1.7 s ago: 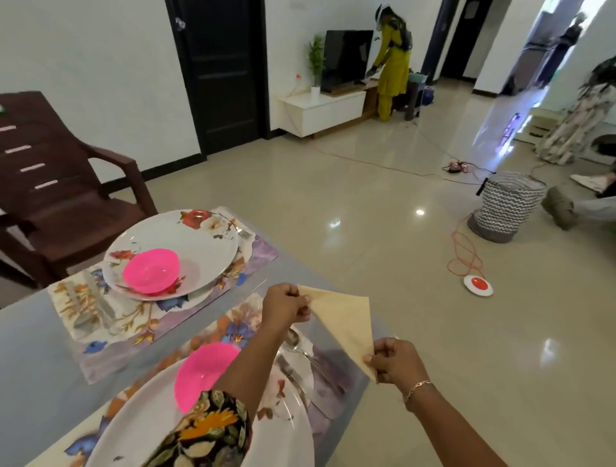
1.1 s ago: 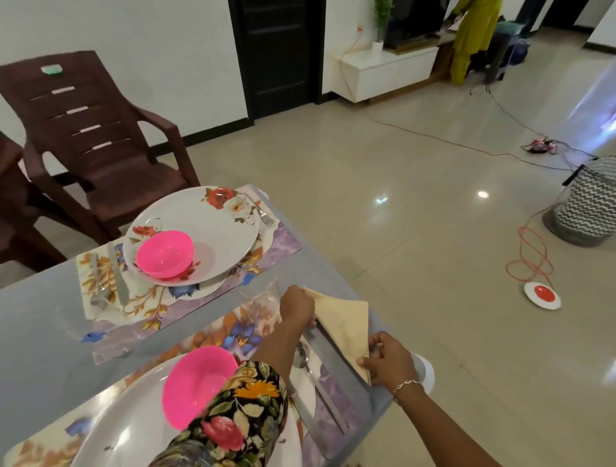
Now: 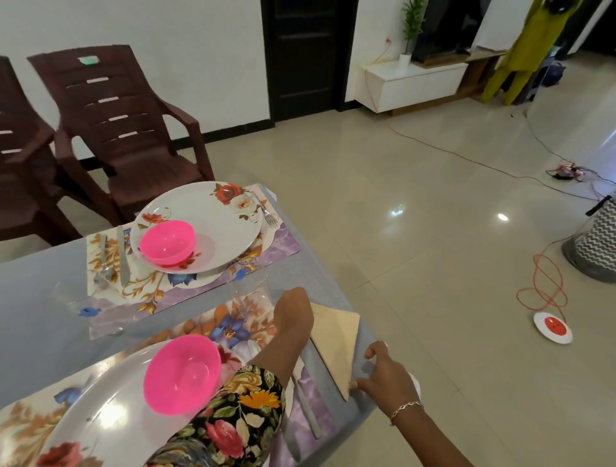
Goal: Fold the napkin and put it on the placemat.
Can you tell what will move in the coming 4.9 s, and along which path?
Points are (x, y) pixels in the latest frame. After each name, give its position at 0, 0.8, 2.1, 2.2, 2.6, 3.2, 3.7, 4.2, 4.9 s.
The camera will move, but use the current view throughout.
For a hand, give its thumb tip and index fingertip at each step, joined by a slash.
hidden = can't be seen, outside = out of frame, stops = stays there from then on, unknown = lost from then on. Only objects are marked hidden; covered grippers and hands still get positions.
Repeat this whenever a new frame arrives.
left hand: (294, 296)/(296, 294) outside unknown
right hand: (354, 378)/(368, 356) outside unknown

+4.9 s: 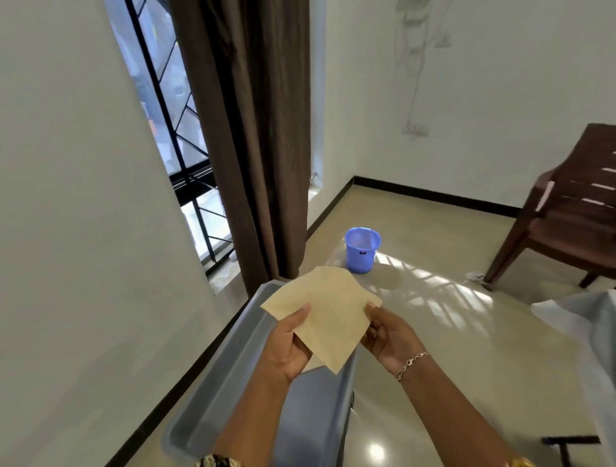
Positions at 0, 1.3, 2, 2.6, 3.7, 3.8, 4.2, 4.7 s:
beige paper napkin: (325, 312) (537, 245) (550, 192) outside outside outside outside outside
left hand: (313, 307)/(314, 297) (505, 226)/(510, 219) (541, 182)/(542, 176) outside outside outside outside outside
right hand: (363, 305)/(360, 305) (590, 244)/(587, 233) (561, 180)/(559, 179) outside outside outside outside outside

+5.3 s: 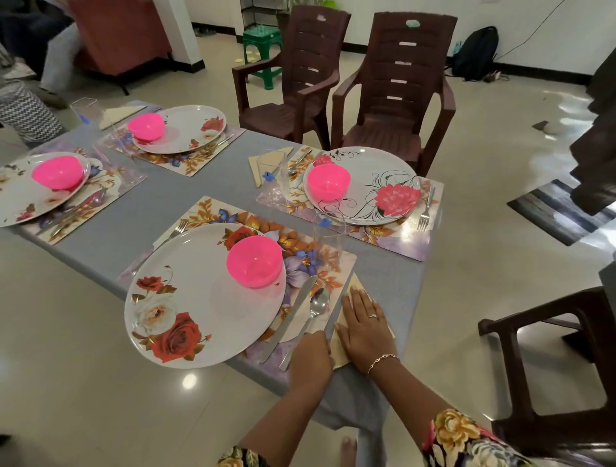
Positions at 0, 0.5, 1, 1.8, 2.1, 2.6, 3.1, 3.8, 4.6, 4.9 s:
beige paper napkin: hidden hidden outside outside outside outside outside outside (494, 459) outside
left hand: (324, 339)/(323, 336) (361, 326)/(353, 318) (509, 329)/(501, 322) outside outside outside outside outside outside outside
right hand: (340, 328)/(346, 312) (378, 317)/(382, 313) (544, 359)/(543, 359) outside outside outside outside outside (614, 464)/outside outside

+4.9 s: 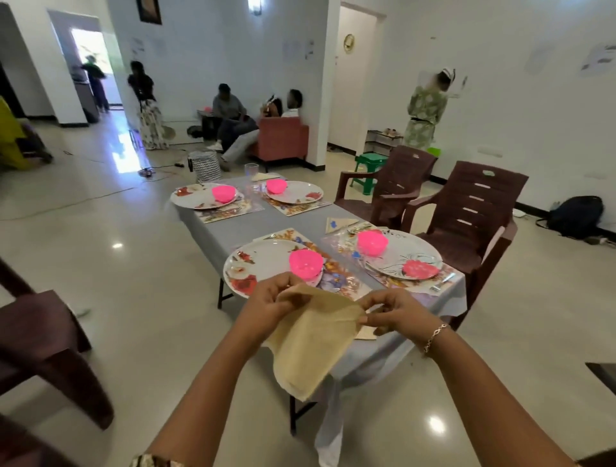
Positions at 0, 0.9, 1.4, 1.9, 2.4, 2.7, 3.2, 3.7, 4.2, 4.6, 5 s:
beige paper napkin: (313, 337) (300, 334) (308, 320) (289, 323) (264, 301) (272, 286) (278, 290) (272, 294) (258, 291) (262, 286) (267, 303)
left hand: (309, 297)/(312, 299) (210, 349)/(252, 361) (217, 328)/(253, 344) (225, 315)/(222, 315) (208, 284)/(198, 280) (167, 310)/(219, 279) (248, 330)/(276, 303) (211, 312)/(248, 286) (216, 249)/(233, 241) (207, 258)/(207, 277) (185, 279)/(193, 285)
right hand: (358, 323)/(354, 316) (297, 276)/(300, 279) (294, 259)/(293, 259) (291, 282)/(283, 269) (276, 259)/(281, 258) (259, 213)/(266, 209) (276, 223)/(277, 223) (282, 243)/(272, 234) (280, 320)/(269, 304) (296, 298)/(291, 291) (319, 283)/(308, 283)

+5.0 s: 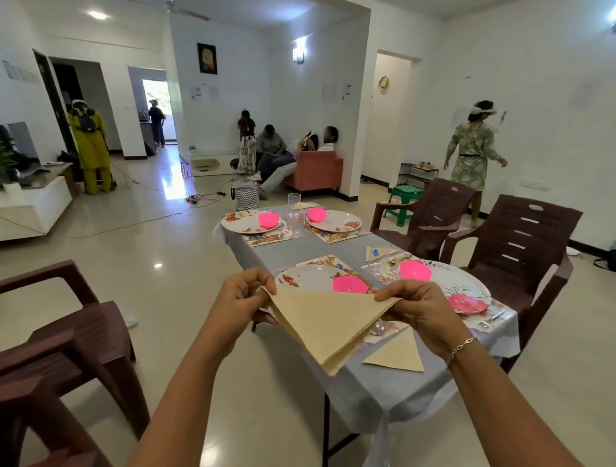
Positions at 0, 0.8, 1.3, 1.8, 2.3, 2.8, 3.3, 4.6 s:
beige paper napkin: (328, 321) (332, 318) (263, 295) (223, 241) (216, 221) (222, 224) (266, 235) (284, 245)
left hand: (265, 291)/(275, 297) (284, 300)/(280, 290) (261, 291)/(267, 288) (215, 241)/(222, 244) (209, 221)/(213, 226) (211, 234)/(210, 234) (251, 237)/(251, 238) (265, 235)/(261, 239)
right hand: (382, 304)/(377, 301) (348, 275)/(344, 261) (263, 249)/(256, 244) (241, 247)/(238, 242) (219, 204)/(218, 208) (232, 216)/(235, 214) (280, 230)/(282, 230) (274, 245)/(285, 243)

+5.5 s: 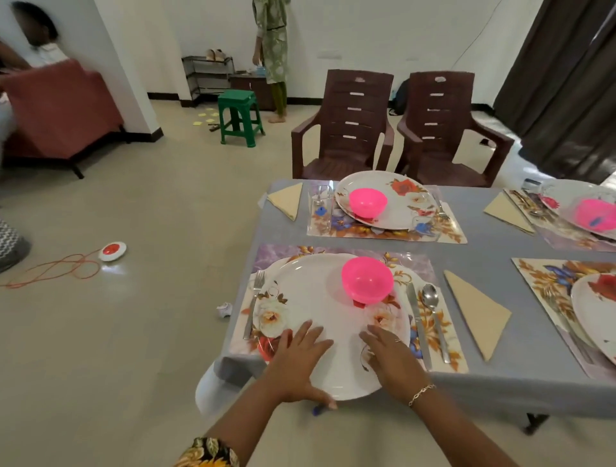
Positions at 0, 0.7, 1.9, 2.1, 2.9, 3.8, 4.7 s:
white floral plate: (329, 323) (331, 316) (337, 299) (337, 299) (344, 294) stops
left hand: (339, 401)/(332, 337) (326, 390)/(332, 327) (329, 370)/(336, 310) (332, 370)/(335, 313) (448, 380)/(411, 356) outside outside
right hand: (362, 360)/(359, 337) (354, 386)/(350, 329) (362, 363)/(354, 312) (355, 364)/(358, 317) (467, 433)/(480, 387) outside outside

